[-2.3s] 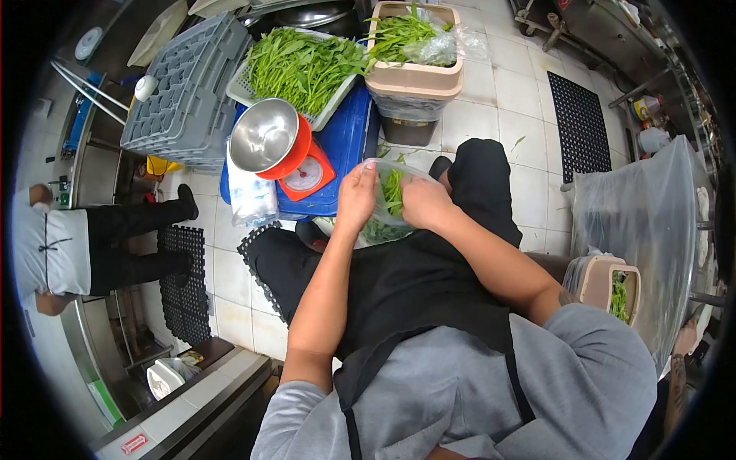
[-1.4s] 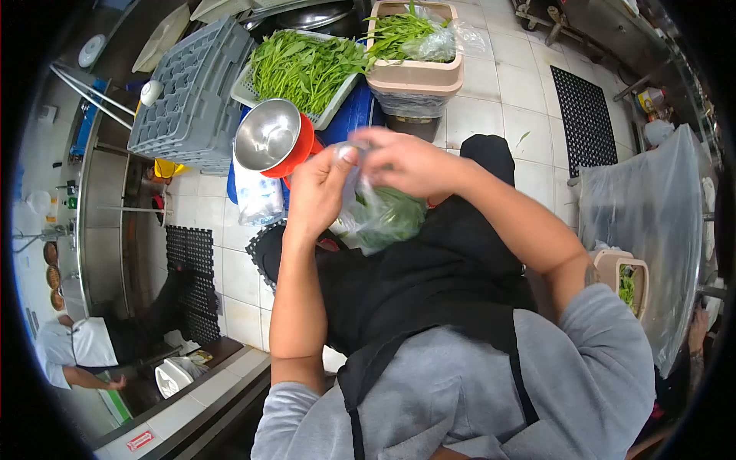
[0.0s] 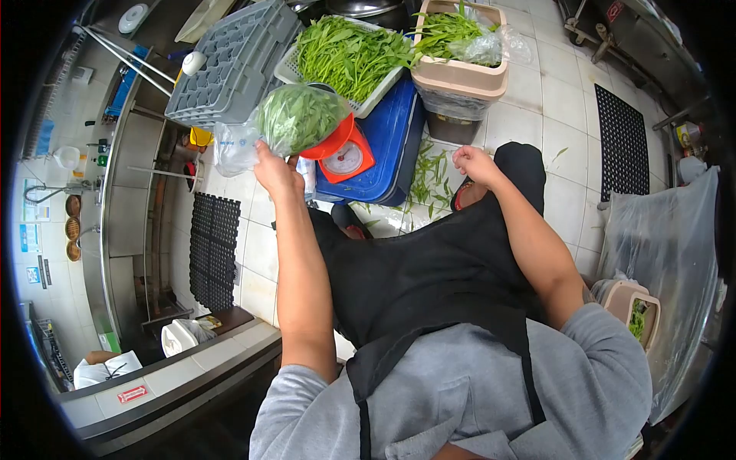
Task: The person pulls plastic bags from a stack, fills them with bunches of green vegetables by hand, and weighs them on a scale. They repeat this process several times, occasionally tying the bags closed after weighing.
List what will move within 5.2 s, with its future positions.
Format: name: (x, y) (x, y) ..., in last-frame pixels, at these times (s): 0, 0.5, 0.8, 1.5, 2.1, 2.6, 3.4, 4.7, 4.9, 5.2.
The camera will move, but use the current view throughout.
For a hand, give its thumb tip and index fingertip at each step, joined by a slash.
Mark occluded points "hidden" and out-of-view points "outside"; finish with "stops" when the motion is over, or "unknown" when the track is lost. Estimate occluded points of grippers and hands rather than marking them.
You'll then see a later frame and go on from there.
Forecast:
clear plastic bag of green vegetables: (290, 120) (290, 126) (290, 128) (280, 110) outside outside stops
left hand: (258, 142)/(269, 136) (246, 166)/(259, 165) (222, 197)/(237, 186) (244, 137)/(248, 123) outside outside (389, 221)/(388, 215) (141, 295)/(125, 273) (181, 288)/(164, 268) (203, 267)/(191, 244)
right hand: (456, 161)/(454, 160) (455, 159)/(453, 160) (454, 160)/(452, 160) (432, 144)/(430, 145) (431, 157)/(433, 156) (432, 152)/(434, 152) (362, 380)/(397, 385) (341, 77)/(371, 74) (368, 99)/(384, 92) (378, 102)/(390, 94)

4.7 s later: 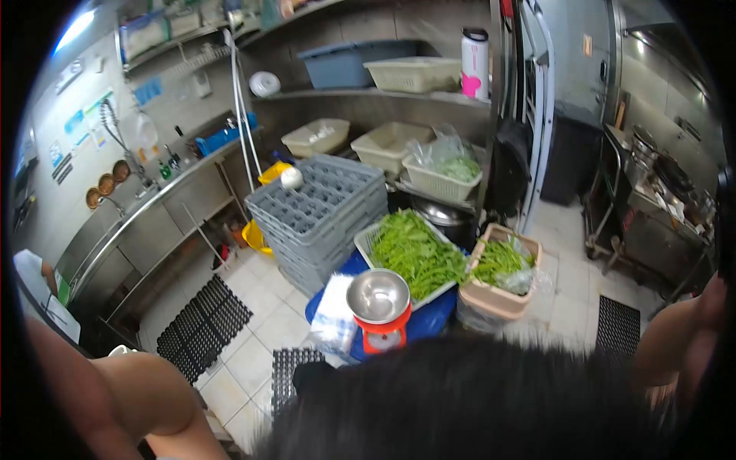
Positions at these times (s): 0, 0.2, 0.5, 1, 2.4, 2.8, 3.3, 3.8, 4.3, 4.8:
empty clear plastic bag: hidden hidden hidden hidden (330, 332) (415, 370) (405, 366) (412, 372) (449, 378) (453, 370)
left hand: (335, 381)/(337, 364) (344, 387)/(348, 371) (347, 379)/(354, 364) (326, 375)/(329, 354) (308, 338)/(316, 335) (410, 372)/(406, 346) (344, 343)/(352, 337) (376, 375)/(363, 364) (438, 377)/(439, 380) (445, 382)/(444, 384)
right hand: (503, 334)/(508, 334) (493, 336)/(498, 334) (488, 334)/(493, 332) (489, 331)/(495, 327) (336, 321)/(335, 323) (399, 338)/(399, 337) (494, 361)/(461, 352) (450, 374)/(452, 388) stops

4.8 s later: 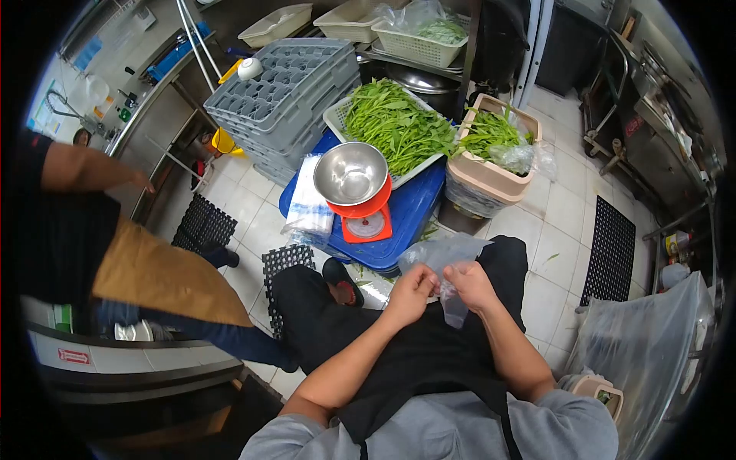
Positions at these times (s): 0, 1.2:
left hand: (437, 277)/(435, 279) (402, 261)/(405, 261)

